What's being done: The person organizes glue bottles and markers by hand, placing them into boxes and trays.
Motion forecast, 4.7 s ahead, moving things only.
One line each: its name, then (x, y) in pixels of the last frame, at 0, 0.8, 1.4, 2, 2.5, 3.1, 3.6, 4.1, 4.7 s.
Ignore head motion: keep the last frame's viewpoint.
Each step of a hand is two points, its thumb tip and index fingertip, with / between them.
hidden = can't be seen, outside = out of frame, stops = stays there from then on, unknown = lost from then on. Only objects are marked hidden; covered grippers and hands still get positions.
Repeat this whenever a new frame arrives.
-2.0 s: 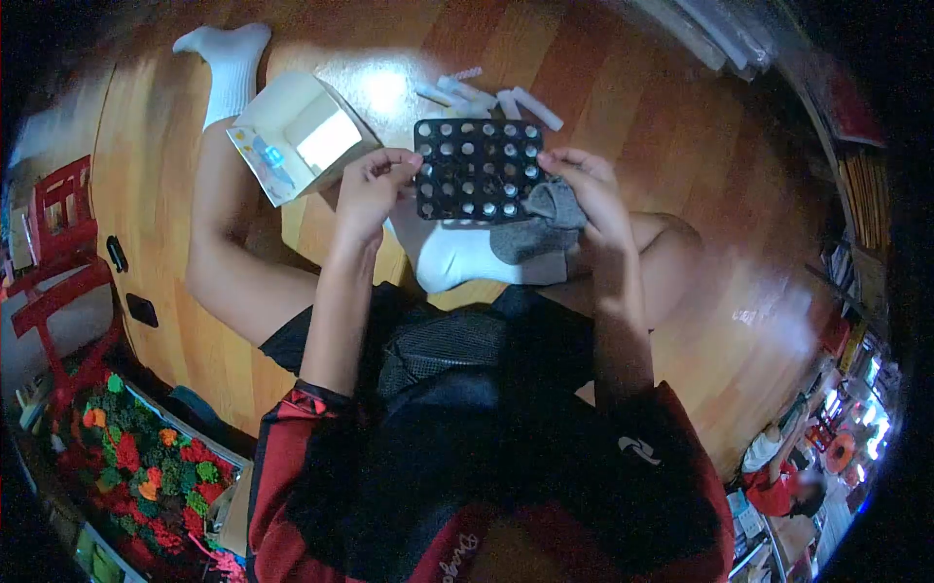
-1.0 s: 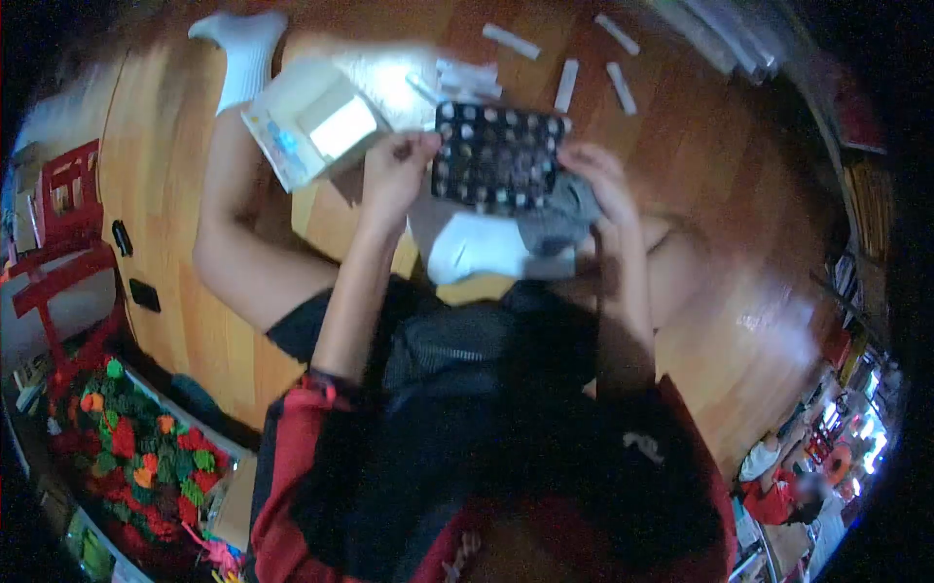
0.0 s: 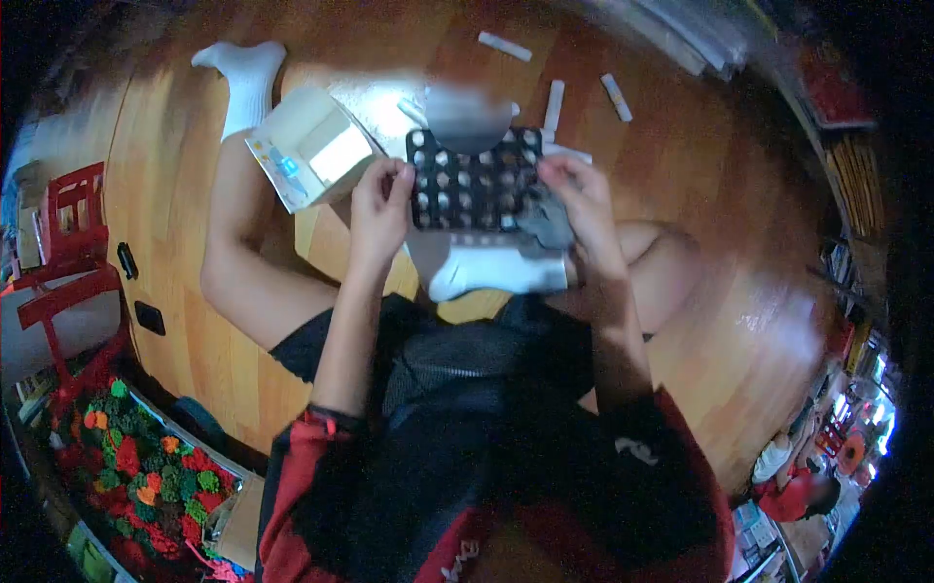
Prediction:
black plastic tray with holes: (473, 179) (472, 196) (456, 186) (448, 205) (439, 204) (392, 170) (421, 203) (389, 180) (410, 190)
gray cloth: (546, 219) (522, 248) (536, 253) (532, 289) (530, 274) (529, 245) (534, 268) (540, 244) (517, 254)
white marker: hidden hidden hidden hidden hidden (432, 218) (449, 273) (427, 241) (448, 252)
white marker: hidden hidden hidden hidden hidden hidden (483, 206) (444, 212) (473, 222)
white marker: hidden hidden hidden hidden hidden hidden hidden (454, 175) (473, 198)
left hand: (413, 169)/(414, 173) (416, 173)/(412, 178) (402, 172)/(407, 182) (372, 199)/(390, 206) (365, 204)/(382, 205) (357, 213)/(387, 201) (384, 236)/(426, 233) (382, 231)/(420, 225) (395, 233)/(439, 226)
right hand: (535, 168)/(534, 167) (533, 180)/(527, 182) (534, 199)/(522, 175) (531, 248)/(520, 212) (528, 241)/(527, 216) (523, 214)/(539, 181) (526, 191)/(521, 196) (532, 203)/(546, 176) (506, 221)/(514, 207)

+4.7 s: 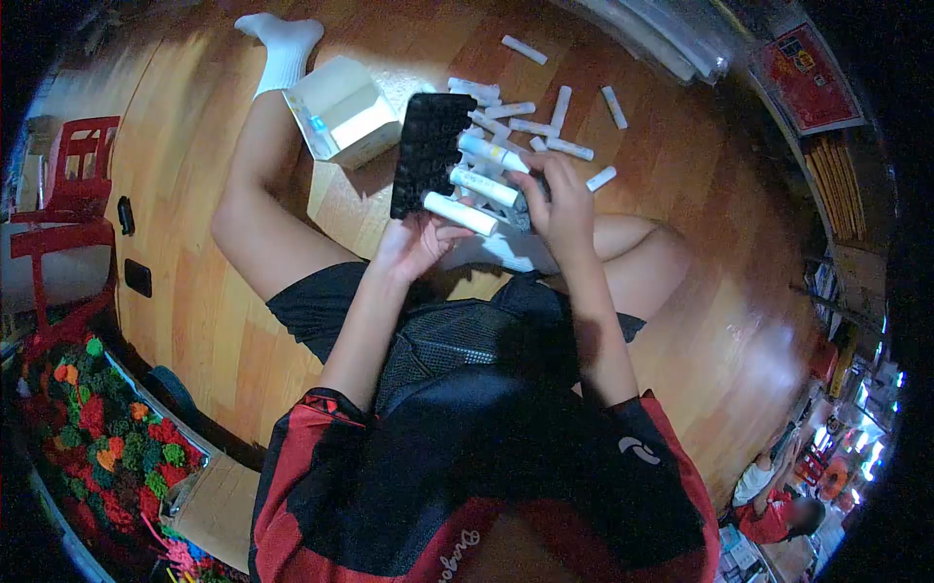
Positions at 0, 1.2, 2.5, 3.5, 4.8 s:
black plastic tray with holes: (432, 152) (417, 143) (340, 166) (438, 186) (464, 203)
gray cloth: (528, 207) (526, 207) (536, 233) (505, 248) (485, 176)
white marker: (460, 213) (471, 199) (508, 179) hidden hidden
white marker: (486, 187) (491, 163) hidden hidden hidden
left hand: (413, 189)/(454, 188) (414, 177)/(451, 168) (365, 172)/(394, 167) (375, 168)/(422, 160) (422, 176)/(451, 171)
right hand: (521, 176)/(528, 165) (521, 181)/(530, 164) (532, 204)/(539, 181) (486, 186)/(487, 187) (476, 181)/(485, 157)

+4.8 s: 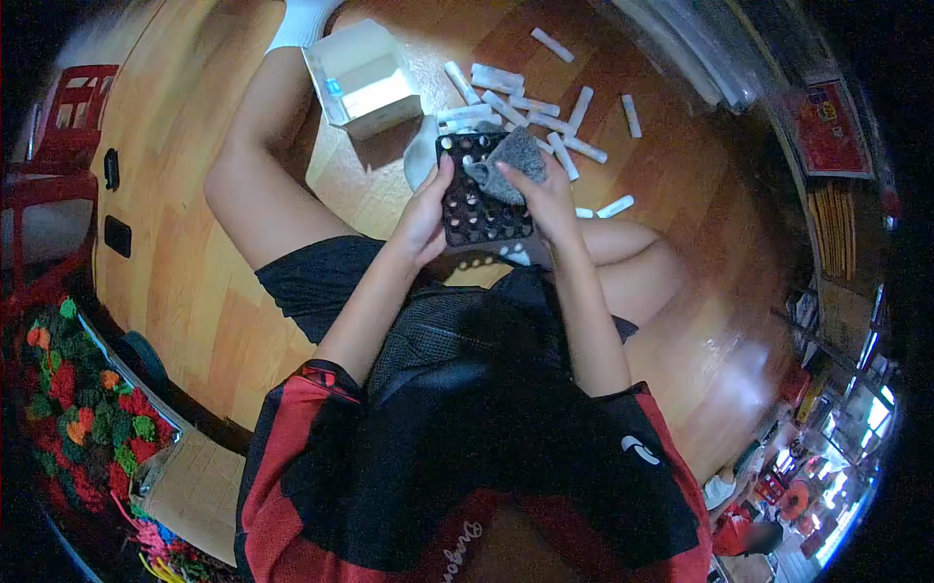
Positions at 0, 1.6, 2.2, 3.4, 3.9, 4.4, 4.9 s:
black plastic tray with holes: (483, 189) (472, 193) (506, 162) (389, 69) (396, 86) (396, 102) (396, 102)
gray cloth: (508, 165) (503, 180) (550, 165) (543, 146) (544, 145) (535, 142) (499, 151)
white marker: hidden hidden hidden hidden (435, 93) (452, 138) (474, 198)
left hand: (446, 156)/(474, 155) (445, 149)/(454, 157) (489, 127)/(481, 126) (375, 45)/(363, 41) (419, 91)/(411, 73) (432, 117)/(426, 114) (480, 202)/(475, 207)
right hand: (499, 169)/(509, 146) (491, 221)/(497, 180) (544, 155)/(543, 145) (550, 141)/(554, 142) (555, 142)/(555, 138) (552, 142)/(549, 134) (503, 147)/(503, 138)

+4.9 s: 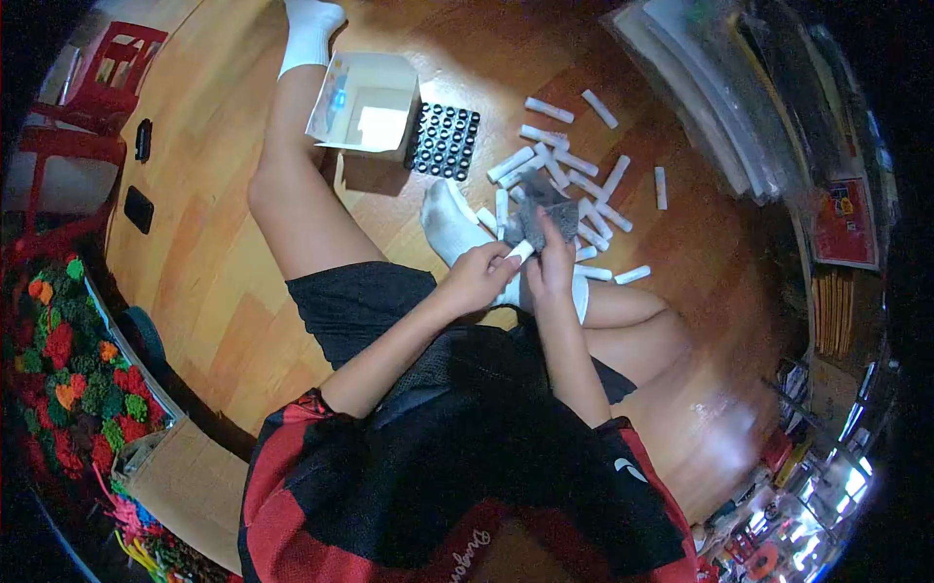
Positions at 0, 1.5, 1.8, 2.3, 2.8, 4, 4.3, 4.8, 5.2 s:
gray cloth: (540, 214) (615, 216) (619, 213) (591, 200) (593, 214) stops
white marker: (512, 258) (476, 105) (481, 111) stops
white marker: (543, 137) (543, 137) (543, 120) (560, 166) (576, 219) (440, 134) (440, 142) (449, 111) (465, 116)
left hand: (517, 262)/(509, 265) (489, 120)/(480, 99) (550, 112)/(551, 86) (584, 214)/(579, 196) (580, 240)/(569, 226) (453, 136)/(445, 121) (446, 143)/(443, 130) (462, 115)/(449, 105) (472, 120)/(465, 109)
right hand: (545, 211)/(545, 201) (620, 210)/(619, 207) (633, 211)/(623, 208) (593, 204)/(589, 201) (599, 215)/(590, 207) (616, 210)/(608, 203) (606, 210)/(602, 202) stops

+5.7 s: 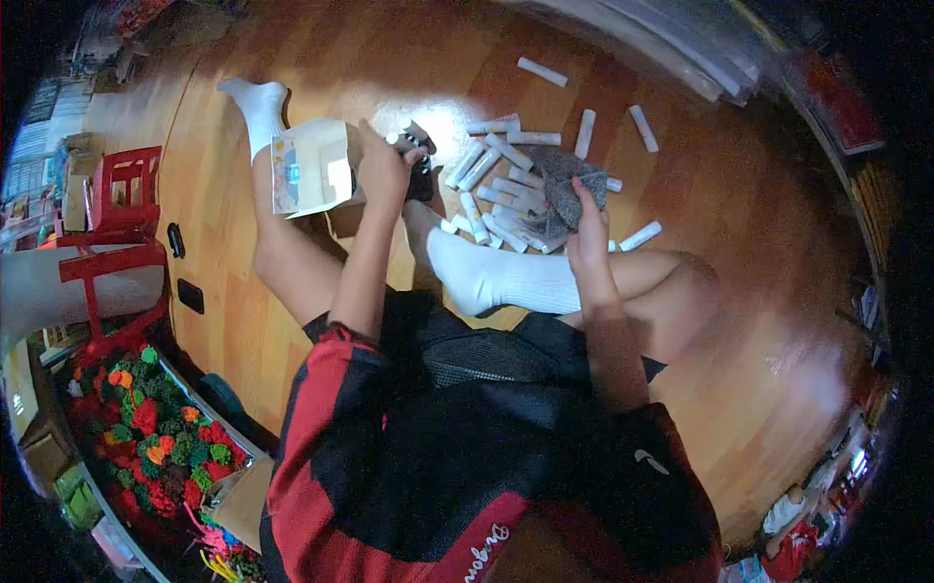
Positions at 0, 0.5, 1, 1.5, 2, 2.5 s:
gray cloth: (566, 192) (555, 187) (556, 191) (587, 191) (571, 189) (548, 213)
open white cardboard box: (314, 168) (314, 168) (314, 168) (314, 168) (287, 119) (298, 118)
white marker: (479, 169) (466, 160) (561, 209) (386, 179) (344, 113) (545, 229)
left hand: (415, 150)/(386, 139) (469, 185)/(453, 181) (547, 234)/(532, 223) (388, 209)/(386, 213) (342, 133)/(340, 143) (529, 241)/(519, 246)
right hand: (577, 182)/(572, 176) (583, 174)/(566, 168) (553, 194)/(555, 185) (612, 175)/(599, 167) (600, 169)/(583, 161) (552, 191)/(541, 184)

